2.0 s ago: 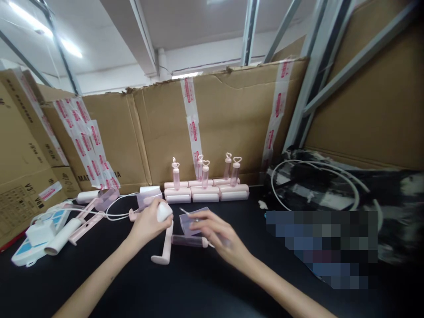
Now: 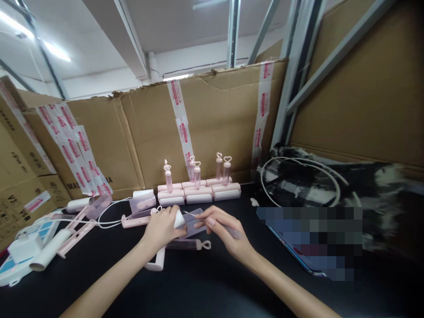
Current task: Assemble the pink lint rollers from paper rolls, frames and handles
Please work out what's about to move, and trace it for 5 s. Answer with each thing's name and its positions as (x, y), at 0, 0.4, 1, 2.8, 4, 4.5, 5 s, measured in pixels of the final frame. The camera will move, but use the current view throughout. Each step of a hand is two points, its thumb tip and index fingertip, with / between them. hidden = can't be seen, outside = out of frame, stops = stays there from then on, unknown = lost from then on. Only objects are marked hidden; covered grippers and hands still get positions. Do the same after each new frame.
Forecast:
clear-handled screwdriver: (217, 226) (214, 231) (220, 205) hidden hidden (203, 268) (222, 300)
white paper roll: (177, 219) (176, 221) (177, 207) (171, 203) (182, 210) stops
pink roller frame: (159, 257) (159, 257) (159, 257) (159, 257) (159, 242) (156, 249) (148, 282)
translucent handle with heart loop: (187, 245) (187, 245) (187, 245) (187, 245) (194, 255) (181, 274) (184, 306)
round pink end cap: (180, 218) (180, 220) (188, 225) stops
left hand: (182, 226)/(179, 216) (181, 225)/(179, 214) (183, 214)/(182, 195) (176, 194)/(165, 184) (171, 244)/(170, 230) (171, 250)/(168, 258) (165, 275)/(166, 280)
right hand: (207, 219)/(198, 226) (203, 224)/(194, 230) (223, 197)/(223, 214) (179, 206)/(179, 200) (183, 236)/(187, 228) (179, 280)/(186, 277) (186, 312)/(187, 305)

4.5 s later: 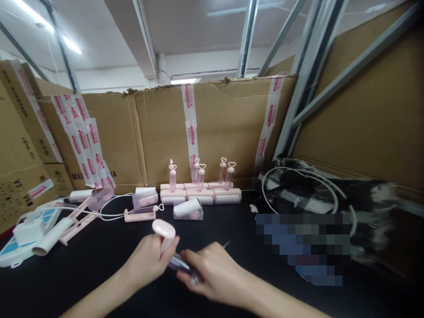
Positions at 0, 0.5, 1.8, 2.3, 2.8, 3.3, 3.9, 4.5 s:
clear-handled screwdriver: (207, 263) (226, 292) (204, 221) (193, 214) (189, 211) (201, 213) hidden hidden
white paper roll: (187, 208) (187, 208) (187, 208) (187, 208) (187, 208) (187, 208) (187, 208) (131, 230)
pink roller frame: (166, 240) (161, 267) (173, 220) (163, 208) (170, 198) (143, 193) (173, 247) (129, 262)
translucent handle with heart loop: (184, 268) (188, 296) (202, 230) (207, 232) (197, 221) (197, 219) (190, 229) (145, 253)
clear purple roller cover: (189, 215) (189, 215) (189, 215) (189, 215) (189, 215) (189, 215) (189, 215) (131, 240)
left hand: (176, 244)/(172, 251) (172, 265)/(171, 270) (194, 191)/(186, 198) (184, 196)/(177, 198) (184, 202)/(178, 209) (148, 198)/(139, 192) (178, 251)/(184, 237) (133, 268)/(142, 253)
right hand: (184, 272)/(189, 270) (192, 300)/(191, 295) (198, 229)/(206, 228) (188, 230)/(202, 233) (185, 226)/(193, 229) (203, 226)/(200, 215) (196, 198)/(197, 198) (138, 222)/(142, 228)

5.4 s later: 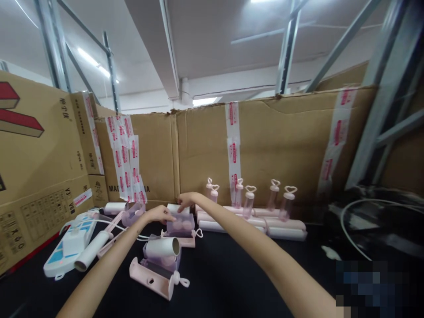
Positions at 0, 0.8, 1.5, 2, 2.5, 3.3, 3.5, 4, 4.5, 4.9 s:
clear-handled screwdriver: hidden hidden hidden hidden hidden (311, 281) (317, 290) outside outside outside
white paper roll: (286, 234) (286, 234) (290, 263) (257, 283) (256, 233) (231, 308) (232, 305) (233, 298) (250, 314) (227, 266)
pink roller frame: (286, 225) (286, 225) (293, 252) (254, 269) (261, 226) (249, 317) (249, 317) (245, 301) outside outside
translucent handle with heart loop: (287, 205) (287, 205) (294, 220) (255, 243) (325, 257) outside outside outside outside outside
clear purple roller cover: (286, 238) (286, 238) (291, 269) (257, 288) (249, 259) stops
white paper roll: (178, 210) (157, 213) stops
clear purple roller cover: (180, 223) (158, 218) (170, 226) (170, 226) (170, 226) hidden hidden hidden hidden hidden
left hand: (177, 219)/(170, 220) (157, 218)/(156, 201) outside/(266, 262) (251, 288)/(230, 251) (249, 290)/(212, 224) (260, 295)/(243, 279) (260, 294)/(244, 276) (255, 286)/(238, 271) (272, 294)/(251, 279) (243, 277)/(229, 258)

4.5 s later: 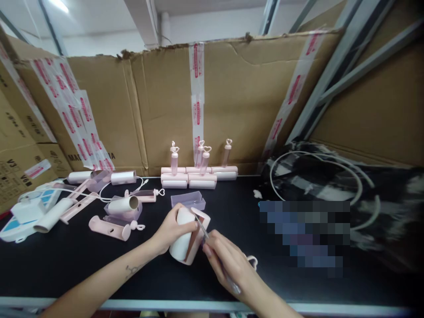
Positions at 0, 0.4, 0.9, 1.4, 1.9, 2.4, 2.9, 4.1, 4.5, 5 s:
clear-handled screwdriver: (217, 255) (238, 245) (212, 236) (216, 233) (215, 234) (214, 234) (222, 215) (222, 218) stops
white paper roll: (182, 235) (175, 209) (174, 207) (174, 204) (176, 205) (175, 206) (169, 197) (175, 195) stops
pink roller frame: (197, 238) (211, 239) stops
translucent handle with heart loop: (245, 261) (254, 240) stops
round pink end cap: hidden (178, 207) (178, 206) (178, 203) (180, 205) (179, 205) (190, 205) stops
left hand: (198, 221)/(187, 214) (184, 214)/(177, 202) (180, 210)/(175, 201) (180, 206)/(175, 199) (182, 208)/(176, 200) (182, 207)/(176, 199) (177, 200)/(171, 184) (164, 191)/(162, 189) (164, 192)/(161, 190) (164, 192)/(160, 192)
right hand: (206, 246)/(205, 252) (218, 231)/(220, 243) (202, 228)/(205, 239) (206, 225)/(207, 236) (205, 226)/(206, 237) (205, 226)/(205, 236) (213, 203)/(213, 214) (218, 205)/(219, 217) (220, 205)/(220, 217) (212, 206)/(212, 217)

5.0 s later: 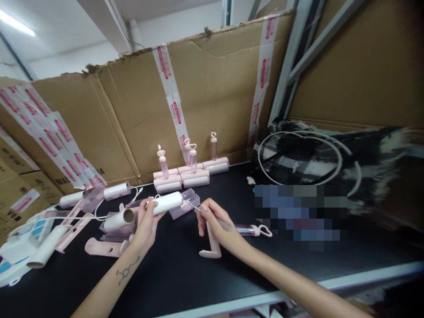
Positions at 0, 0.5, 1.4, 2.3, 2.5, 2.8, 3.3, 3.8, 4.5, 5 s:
clear-handled screwdriver: (212, 217) (235, 213) (288, 200) hidden hidden hidden (224, 220) (227, 230) (234, 258) (212, 251)
white paper roll: (166, 203) (171, 204) (179, 206) (178, 193) stops
pink roller frame: (213, 239) (213, 239) (101, 254) (183, 208) (182, 210) (184, 209) (189, 213) stops
translucent handle with heart loop: (250, 231) (250, 231) hidden (159, 210) (158, 211) hidden hidden hidden (165, 208) (165, 208)
white paper roll: (196, 181) (196, 181) (196, 181) (195, 182) (199, 183) (230, 211) (199, 241) (191, 218) (169, 236) (170, 233)
pink roller frame with heart-loop handle: (195, 174) (195, 174) (195, 174) (194, 175) (198, 175) (230, 201) (197, 229) (192, 206) (180, 241) (181, 240)
clear purple roller cover: (196, 184) (196, 184) (196, 184) (197, 185) (200, 186) (229, 216) (198, 249) (184, 228) (189, 238) (189, 238)
right hand: (203, 205)/(205, 217) (221, 216)/(214, 209) (271, 205)/(267, 194) (202, 178)/(203, 169) (208, 186)/(208, 174) (245, 216)/(244, 201) (213, 243)/(213, 222) (198, 189)/(199, 191) (228, 263)/(233, 280) (199, 256)/(207, 260)

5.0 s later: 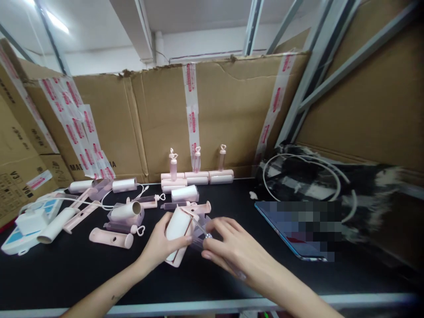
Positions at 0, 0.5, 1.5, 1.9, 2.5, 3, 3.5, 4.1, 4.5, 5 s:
clear-handled screwdriver: (219, 247) (243, 238) (237, 203) (242, 197) (236, 210) (234, 224) (237, 237) (239, 235) (219, 189) (195, 192)
white paper roll: (177, 229) (214, 227) (198, 208) (193, 211) (181, 211) (182, 208) (183, 213) (181, 212) (195, 205) (187, 205)
pink roller frame with heart-loop handle: (187, 236) (227, 231) (211, 215) (221, 213) (226, 227) (225, 212) stops
round pink end cap: hidden hidden hidden hidden (188, 207) (190, 204) (189, 212) (196, 210) (202, 224) (202, 224)
left hand: (191, 238)/(183, 221) (226, 221)/(217, 210) (209, 210)/(199, 195) (198, 202)/(190, 196) (184, 217)/(182, 203) (188, 213)/(185, 195) (182, 218)/(187, 201) (180, 218)/(186, 202) (202, 215)/(196, 197) (196, 210)/(187, 195)
right hand: (206, 249)/(212, 255) (233, 234)/(234, 242) (222, 201)/(224, 189) (231, 194)/(227, 184) (220, 215)/(221, 204) (235, 214)/(226, 221) (230, 227)/(222, 232) (227, 219)/(225, 231) (207, 182)/(202, 174) (181, 191)/(177, 181)

